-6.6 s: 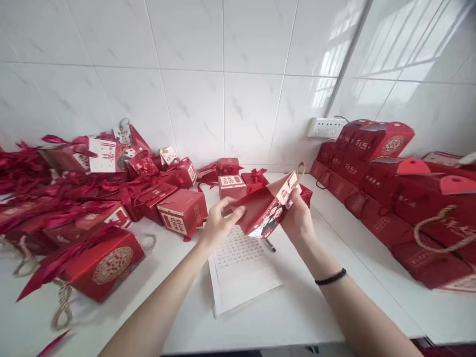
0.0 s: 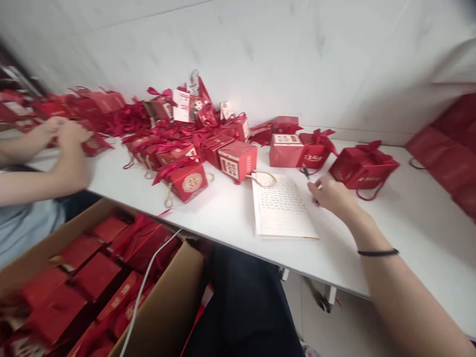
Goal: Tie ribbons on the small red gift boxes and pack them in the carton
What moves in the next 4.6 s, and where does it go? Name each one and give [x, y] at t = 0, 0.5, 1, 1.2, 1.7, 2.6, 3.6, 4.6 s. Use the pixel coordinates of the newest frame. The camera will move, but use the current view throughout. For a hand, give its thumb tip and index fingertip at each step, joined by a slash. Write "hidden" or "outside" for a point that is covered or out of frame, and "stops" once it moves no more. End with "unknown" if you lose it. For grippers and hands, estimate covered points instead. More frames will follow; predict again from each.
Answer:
clear pen with black grip: [309, 181] [312, 174] [354, 183] [347, 187] [349, 185] [350, 196] stops
right hand: [310, 184]/[314, 192] [313, 180]/[301, 174] [356, 170]/[344, 182] [339, 174]/[340, 191] [322, 180]/[328, 191] [312, 198]/[327, 207] [311, 201]/[324, 207] [314, 201]/[328, 207]

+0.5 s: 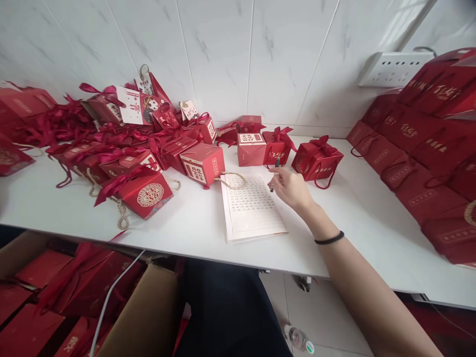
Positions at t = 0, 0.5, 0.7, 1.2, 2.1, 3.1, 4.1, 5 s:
clear pen with black grip: [276, 173] [309, 177] [305, 181] [306, 180] [308, 190] stops
right hand: [277, 178]/[267, 173] [309, 166]/[302, 177] [298, 170]/[301, 185] [284, 177]/[291, 187] [278, 195]/[291, 202] stops

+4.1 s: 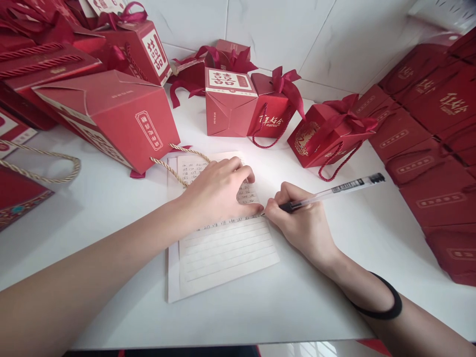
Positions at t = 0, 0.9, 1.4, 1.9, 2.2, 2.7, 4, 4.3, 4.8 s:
clear pen with black grip: [325, 194] [329, 195] [348, 212] [271, 273] [291, 301] [391, 291] [325, 239] [349, 307] outside
lined notebook: [219, 230] [219, 230] [219, 230] [219, 230] [219, 230] [219, 230] [219, 230] [219, 230] [255, 254]
left hand: [262, 207]/[251, 187] [261, 207]/[252, 186] [245, 198]/[251, 201] [242, 193]/[232, 198] [249, 204]/[240, 209] [243, 226]/[250, 217] [251, 230]/[245, 222] [251, 224]/[247, 222] [222, 194]/[215, 203]
right hand: [271, 202]/[292, 213] [273, 198]/[293, 213] [284, 184]/[281, 191] [244, 229]/[249, 229] [251, 240]/[268, 241] [330, 220]/[299, 217] [260, 223]/[277, 251] [275, 235]/[271, 232] outside

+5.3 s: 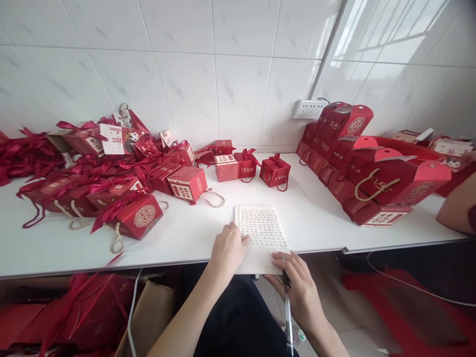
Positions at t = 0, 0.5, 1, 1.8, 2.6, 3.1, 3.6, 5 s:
clear pen with black grip: [288, 315] [317, 297] [312, 305] [315, 299] [308, 295] [327, 295] [290, 273] [273, 209]
lined notebook: [262, 238] [273, 220] [285, 221] [292, 222] [290, 227] [298, 215] [268, 231] [257, 224]
left hand: [244, 235]/[237, 233] [252, 216]/[251, 209] [257, 227]/[248, 204] [262, 222]/[256, 211] [263, 221]/[262, 217] [248, 222]/[243, 208] [271, 215]/[266, 211] [272, 226]/[265, 216]
right hand: [268, 271]/[272, 265] [290, 261]/[300, 250] [288, 266]/[308, 261] [292, 266]/[312, 261] [286, 268]/[304, 259] [296, 266]/[306, 258] [276, 251]/[277, 251] [273, 222]/[278, 232]

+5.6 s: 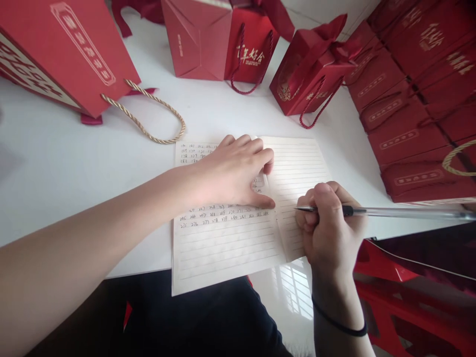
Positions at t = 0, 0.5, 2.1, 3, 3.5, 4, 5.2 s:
clear pen with black grip: [383, 212] [329, 152] [271, 138] stops
red box with cream panel and gold rope: [63, 55] [63, 55] [261, 19] [350, 122] [312, 68] [276, 17] [276, 17]
red box with white label on top: [197, 38] [197, 38] [197, 38] [197, 38] [197, 38] [197, 38] outside
left hand: [275, 202]/[263, 176] [245, 159]/[252, 161] [232, 119]/[231, 84] [250, 150]/[271, 132] [239, 156]/[249, 152] [242, 161]/[248, 153] unknown
right hand: [315, 182]/[318, 210] [300, 131]/[316, 170] outside/[245, 25] [343, 140]/[391, 115] unknown

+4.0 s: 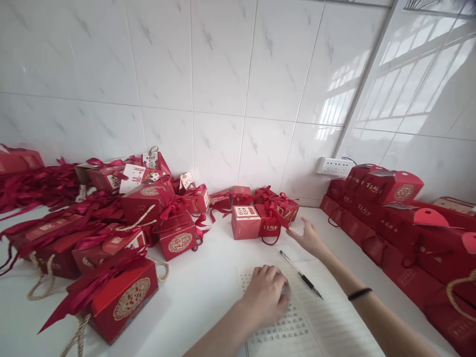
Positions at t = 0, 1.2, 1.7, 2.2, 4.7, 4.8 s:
dark red box with gold rope: [147, 203] [147, 203] [191, 213] [231, 222] [248, 229] [248, 229]
red box with white label on top: [245, 221] [238, 214] [235, 205] stops
right hand: [286, 229]/[292, 221] [232, 244]/[234, 240] unknown

